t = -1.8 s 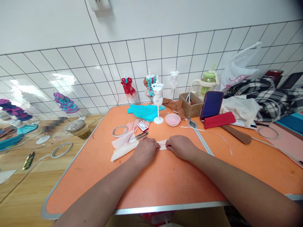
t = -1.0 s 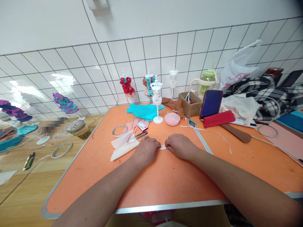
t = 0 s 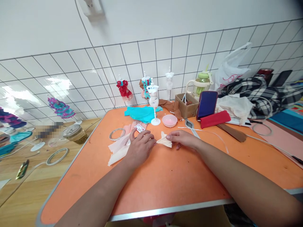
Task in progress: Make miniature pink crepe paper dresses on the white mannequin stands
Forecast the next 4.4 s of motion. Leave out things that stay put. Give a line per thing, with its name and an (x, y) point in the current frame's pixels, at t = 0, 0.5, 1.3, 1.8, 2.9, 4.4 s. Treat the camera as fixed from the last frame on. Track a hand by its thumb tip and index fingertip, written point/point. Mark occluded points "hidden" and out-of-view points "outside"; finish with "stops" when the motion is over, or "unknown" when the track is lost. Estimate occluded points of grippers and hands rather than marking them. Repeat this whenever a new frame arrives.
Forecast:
pleated pale pink crepe paper piece: (164, 141) (163, 138) (163, 140) (165, 143) (160, 135) (162, 135)
right hand: (165, 137)/(167, 142) (162, 139)/(164, 133) (168, 134)/(165, 130) (173, 127)/(170, 123) (194, 131)/(194, 132) (157, 142)/(158, 143)

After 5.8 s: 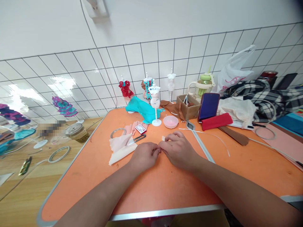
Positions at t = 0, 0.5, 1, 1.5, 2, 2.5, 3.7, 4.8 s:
pleated pale pink crepe paper piece: (163, 139) (152, 127) (162, 138) (160, 146) (157, 142) (158, 144) (153, 137) (155, 137)
left hand: (158, 150)/(161, 154) (151, 134)/(153, 137) (160, 143)/(162, 151) (161, 147)/(161, 142) (159, 142)/(157, 139) (161, 143)/(157, 142) (155, 138)/(153, 136) (161, 150)/(161, 141)
right hand: (167, 147)/(163, 149) (160, 144)/(158, 141) (160, 144)/(160, 146) (158, 145)/(161, 143) (164, 137)/(162, 130) (161, 143)/(163, 133) (156, 149)/(157, 148) (166, 134)/(166, 131)

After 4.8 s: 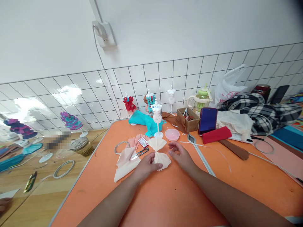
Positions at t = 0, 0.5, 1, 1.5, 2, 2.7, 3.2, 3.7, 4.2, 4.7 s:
pleated pale pink crepe paper piece: (159, 153) (157, 160) (158, 143) (172, 128) (170, 124) (165, 124) (163, 128) (164, 128) (166, 130) (167, 128)
white mannequin stand with blue dots: (158, 119) (158, 119) (158, 119) (158, 119) (168, 143) (169, 147) (168, 148) (169, 148) (169, 149) (166, 151)
left hand: (165, 166)/(165, 157) (159, 158)/(158, 157) (155, 140)/(152, 133) (155, 118)/(149, 109) (168, 120)/(170, 119) (166, 130)/(168, 120) (164, 131)/(166, 122) (165, 139)/(165, 123) (166, 138)/(166, 123) (171, 134)/(172, 126)
right hand: (170, 150)/(169, 146) (165, 159)/(163, 158) (157, 140)/(156, 139) (173, 132)/(174, 132) (174, 123)/(175, 126) (167, 127)/(171, 130) (164, 131)/(169, 132) (166, 131)/(170, 132) (166, 131)/(175, 126) (169, 133)/(168, 131)

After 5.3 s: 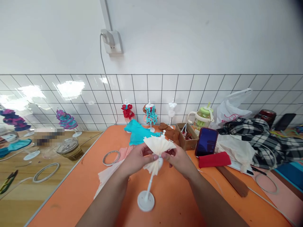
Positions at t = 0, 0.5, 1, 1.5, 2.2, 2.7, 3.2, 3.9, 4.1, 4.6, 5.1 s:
pleated pale pink crepe paper piece: (158, 152) (147, 143) (147, 144) (148, 142) (148, 144) (161, 152) (168, 155) (160, 154) (166, 157) (153, 146) (164, 154)
white mannequin stand with blue dots: (153, 172) (153, 152) (154, 164) (154, 161) (151, 165) (156, 166) (162, 167) (156, 164) (162, 168) (160, 171) (158, 158)
left hand: (158, 156)/(157, 148) (151, 146)/(149, 138) (151, 145)/(151, 140) (150, 144)/(150, 139) (151, 147)/(150, 142) (161, 159)/(158, 149) (166, 160)/(164, 155) (162, 158)/(161, 149) (168, 162)/(166, 154) (157, 145)/(158, 139) (162, 155)/(160, 142)
right hand: (161, 153)/(162, 151) (158, 150)/(156, 157) (161, 149)/(162, 147) (159, 151)/(162, 148) (157, 154)/(159, 149) (157, 159)/(169, 133) (165, 154)/(183, 132) (167, 151)/(176, 133) (168, 148)/(176, 132) (168, 147)/(172, 140) (164, 150)/(164, 151)

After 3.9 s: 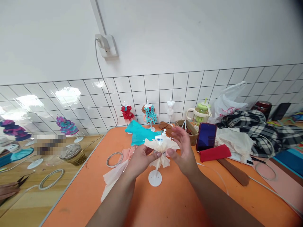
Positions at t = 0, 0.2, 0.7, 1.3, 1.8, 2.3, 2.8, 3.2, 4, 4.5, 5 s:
pleated pale pink crepe paper piece: (162, 150) (167, 153) (154, 144) (166, 150) (175, 147) (166, 159) (158, 166) (154, 184) (161, 183) (158, 178) (156, 183)
white mannequin stand with blue dots: (159, 160) (164, 164) (163, 167) (160, 154) (152, 143) stops
left hand: (164, 154)/(163, 146) (170, 158)/(168, 150) (158, 142)/(159, 137) (163, 151)/(160, 139) (154, 143)/(150, 131) (147, 143)/(144, 130) (152, 172)/(151, 179) (150, 186)/(152, 192) (157, 184)/(153, 193) (160, 182)/(158, 174) (156, 183)/(149, 192)
right hand: (168, 147)/(175, 129) (169, 144)/(175, 128) (169, 143)/(173, 137) (166, 146)/(165, 148) (174, 146)/(172, 146) (167, 159)/(165, 157) (169, 166)/(168, 155) (153, 190)/(150, 179) (162, 187)/(158, 183) (160, 176)/(160, 176) (158, 181)/(155, 179)

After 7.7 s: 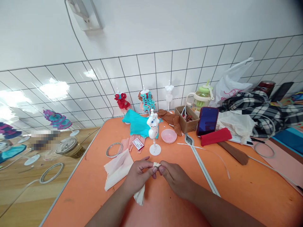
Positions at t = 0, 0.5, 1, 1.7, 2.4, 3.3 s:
pleated pale pink crepe paper piece: (143, 189) (142, 190) (140, 191) (134, 195) (135, 196) (137, 197)
small black thread snips: (159, 167) (157, 170) (157, 172) (157, 176) (156, 175) (167, 167)
left hand: (158, 167)/(159, 177) (158, 172)/(159, 179) (158, 173)/(158, 180) (159, 180)/(156, 187) (158, 177)/(158, 186) (159, 175)/(158, 185)
right hand: (161, 167)/(158, 177) (159, 168)/(156, 182) (158, 169)/(159, 185) (159, 174)/(165, 187) (158, 169)/(162, 184) (159, 169)/(159, 169)

